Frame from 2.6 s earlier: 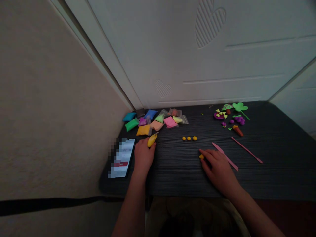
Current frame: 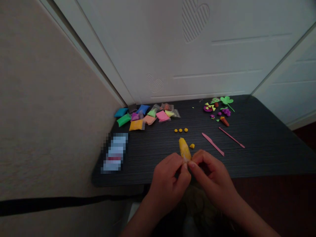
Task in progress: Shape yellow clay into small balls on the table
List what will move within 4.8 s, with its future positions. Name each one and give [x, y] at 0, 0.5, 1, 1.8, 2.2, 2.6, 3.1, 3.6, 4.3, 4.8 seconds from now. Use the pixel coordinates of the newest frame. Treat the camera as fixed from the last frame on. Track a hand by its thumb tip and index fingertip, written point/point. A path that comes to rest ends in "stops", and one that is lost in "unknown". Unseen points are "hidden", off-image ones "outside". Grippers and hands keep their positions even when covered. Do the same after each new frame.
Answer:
zip bag of yellow clay: [185, 150] [186, 153] [189, 151] [187, 157] [189, 166] [191, 172] [187, 176] [182, 173] [180, 171] [179, 172]
left hand: [185, 165]/[184, 177] [189, 168]/[191, 178] [191, 167]/[193, 175] [190, 172]/[185, 157] [195, 179]/[191, 160] [198, 187]/[197, 166] [194, 188]/[191, 178] [187, 184]/[185, 175] [185, 181]/[182, 173] [185, 183]/[183, 173]
right hand: [191, 164]/[192, 171] [190, 171]/[191, 178] [194, 167]/[198, 179] [196, 159]/[197, 167] [202, 165]/[204, 168] [201, 174]/[192, 168] [196, 180]/[190, 177] [202, 169]/[201, 171] [196, 168]/[189, 166] [192, 171]/[190, 174]

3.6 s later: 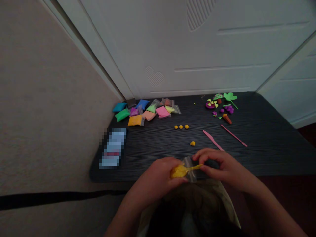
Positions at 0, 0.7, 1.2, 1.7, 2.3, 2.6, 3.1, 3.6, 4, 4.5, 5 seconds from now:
zip bag of yellow clay: [182, 171] [180, 169] [180, 170] [169, 160] [168, 156] [172, 158] [177, 160] [177, 158] [178, 159] [176, 157] [180, 156]
small strip of yellow clay: [196, 167] [193, 164] [191, 166] [200, 147] [194, 143] hidden hidden hidden hidden hidden hidden
left hand: [187, 182]/[184, 173] [185, 179]/[182, 170] [184, 180]/[182, 170] [173, 168]/[171, 159] [172, 163]/[170, 152] [176, 161]/[173, 156] [181, 162]/[177, 157] [180, 159]/[175, 153] [180, 160]/[178, 157] [182, 160]/[174, 150] [187, 161]/[184, 151]
right hand: [203, 167]/[202, 169] [196, 166]/[190, 163] [192, 168]/[190, 172] [202, 147]/[198, 145] [194, 147]/[191, 141] [194, 148]/[193, 135] [187, 169]/[181, 158] [186, 165]/[180, 159] [184, 167]/[178, 160] [185, 162]/[185, 155] [190, 156]/[187, 155]

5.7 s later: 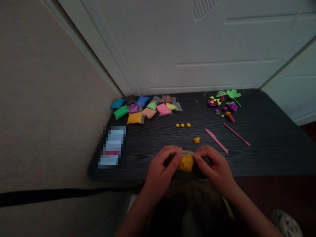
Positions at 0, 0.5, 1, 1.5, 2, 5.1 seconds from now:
zip bag of yellow clay: [186, 161] [183, 161] [180, 161] [179, 166] [147, 131] [146, 130]
left hand: [181, 158]/[183, 153] [180, 160]/[183, 159] [178, 163]/[181, 164] [174, 164]/[176, 167] [156, 140]/[158, 136] [168, 143]/[177, 130]
right hand: [197, 158]/[196, 161] [188, 161]/[185, 159] [188, 160]/[184, 161] [190, 161]/[196, 164] [197, 145]/[193, 136] [173, 191]/[170, 143]

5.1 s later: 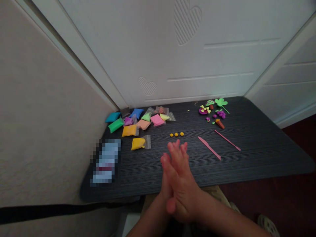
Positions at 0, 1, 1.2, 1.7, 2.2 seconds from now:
yellow clay ball: hidden [182, 163] [183, 162] [186, 166] [173, 177]
left hand: [161, 156]/[170, 142] [180, 157]/[184, 148] [182, 158]/[183, 149] [183, 161]/[184, 151] [170, 151]/[180, 150]
right hand: [166, 205]/[163, 156] [219, 154]/[217, 152] [221, 154]/[220, 149] [189, 171]/[186, 161] [177, 190]/[171, 168]

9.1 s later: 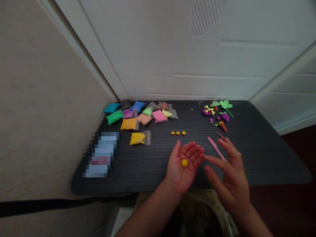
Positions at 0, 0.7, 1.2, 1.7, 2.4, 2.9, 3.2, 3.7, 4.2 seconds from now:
yellow clay ball: [184, 163] [191, 148] [188, 143] [189, 133] stops
left hand: [181, 142]/[194, 144] [188, 145]/[194, 142] [187, 141]/[191, 140] [181, 143]/[187, 141] [181, 144]/[187, 142] [181, 143]/[186, 142] [182, 143]/[187, 143] [177, 145]/[178, 140] [154, 140]/[152, 131]
right hand: [207, 169]/[205, 157] [193, 155]/[189, 145] [190, 151]/[188, 141] [191, 137]/[189, 132] [190, 138]/[188, 132] [190, 138]/[188, 132] [190, 137]/[188, 131] [190, 136]/[188, 130] [191, 135]/[189, 128]

